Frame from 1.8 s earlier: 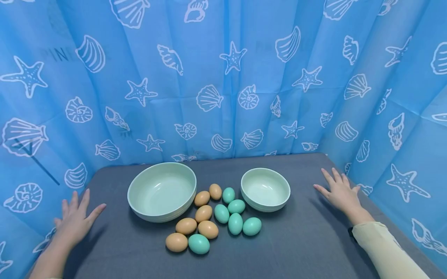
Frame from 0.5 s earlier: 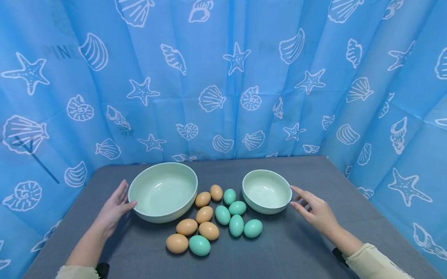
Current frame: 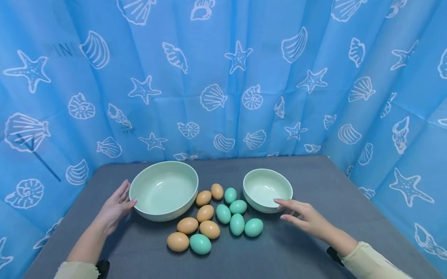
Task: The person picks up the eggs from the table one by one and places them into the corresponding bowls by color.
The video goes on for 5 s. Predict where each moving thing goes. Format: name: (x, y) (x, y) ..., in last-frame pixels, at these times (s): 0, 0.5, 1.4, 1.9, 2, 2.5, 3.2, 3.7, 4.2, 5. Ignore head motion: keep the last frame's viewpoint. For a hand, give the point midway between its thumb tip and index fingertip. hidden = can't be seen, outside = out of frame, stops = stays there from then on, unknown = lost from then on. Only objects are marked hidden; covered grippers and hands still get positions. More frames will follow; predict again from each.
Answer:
green egg: (254, 227) (254, 227) (254, 227) (253, 227) (254, 226) (252, 220) (244, 208) (229, 200) (220, 197) (211, 191)
right hand: (281, 209) (270, 217) (257, 228) (257, 228) (256, 227) (255, 222) (246, 208) (232, 200) (223, 195) (213, 191)

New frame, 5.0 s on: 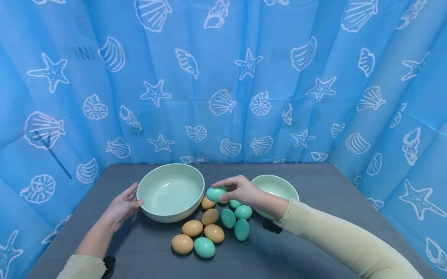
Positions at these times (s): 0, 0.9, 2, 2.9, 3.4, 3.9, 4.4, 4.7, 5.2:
green egg: (217, 194) (201, 189) (180, 190) (176, 205) (174, 208) stops
right hand: (219, 194) (203, 188) (183, 188) (177, 203) (175, 206) (174, 199) (188, 186) (199, 183) (219, 183)

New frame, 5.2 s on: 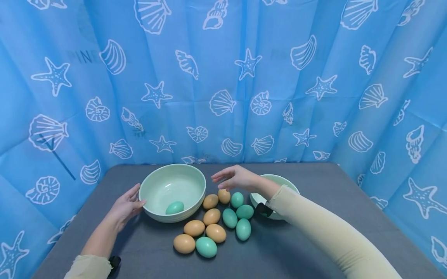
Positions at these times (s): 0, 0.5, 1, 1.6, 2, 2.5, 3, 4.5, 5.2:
green egg: (243, 229) (243, 229) (243, 229) (243, 229) (243, 229) (243, 229) (243, 230) (246, 224) (240, 213)
right hand: (220, 183) (233, 189) (244, 199) (251, 215) (249, 221) (246, 226) (243, 229) (245, 225) (240, 213)

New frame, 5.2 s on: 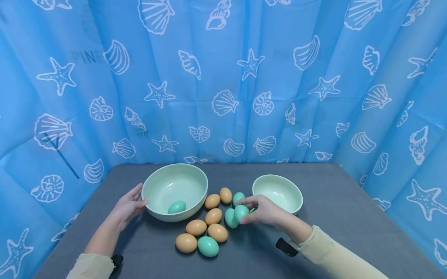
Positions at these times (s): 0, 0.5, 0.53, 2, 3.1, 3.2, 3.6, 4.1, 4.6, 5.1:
green egg: (242, 213) (237, 206) (236, 206) (216, 190) (197, 184) (196, 184) (190, 183) (184, 187) (178, 186) (177, 189)
right hand: (242, 213) (237, 206) (237, 205) (217, 188) (198, 182) (197, 181) (192, 181) (185, 185) (179, 185) (179, 187)

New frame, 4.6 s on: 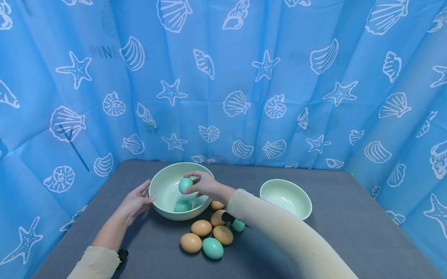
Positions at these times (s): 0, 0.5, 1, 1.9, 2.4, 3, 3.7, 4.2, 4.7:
green egg: (186, 185) (185, 188) (183, 193) stops
right hand: (187, 184) (186, 186) (185, 192) (188, 189) (195, 187) (214, 184) (234, 189) (246, 198) (253, 206)

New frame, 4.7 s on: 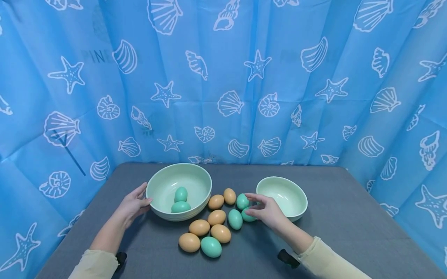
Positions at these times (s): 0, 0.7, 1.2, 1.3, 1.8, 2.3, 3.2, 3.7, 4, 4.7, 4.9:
green egg: (249, 214) (249, 214) (249, 216) (248, 216) (247, 216) (246, 210) (239, 199) (231, 194) (227, 191) (212, 190) (207, 190)
right hand: (249, 203) (249, 212) (250, 220) (249, 220) (246, 218) (245, 212) (240, 195) (234, 191) (229, 188) (214, 185) (209, 186)

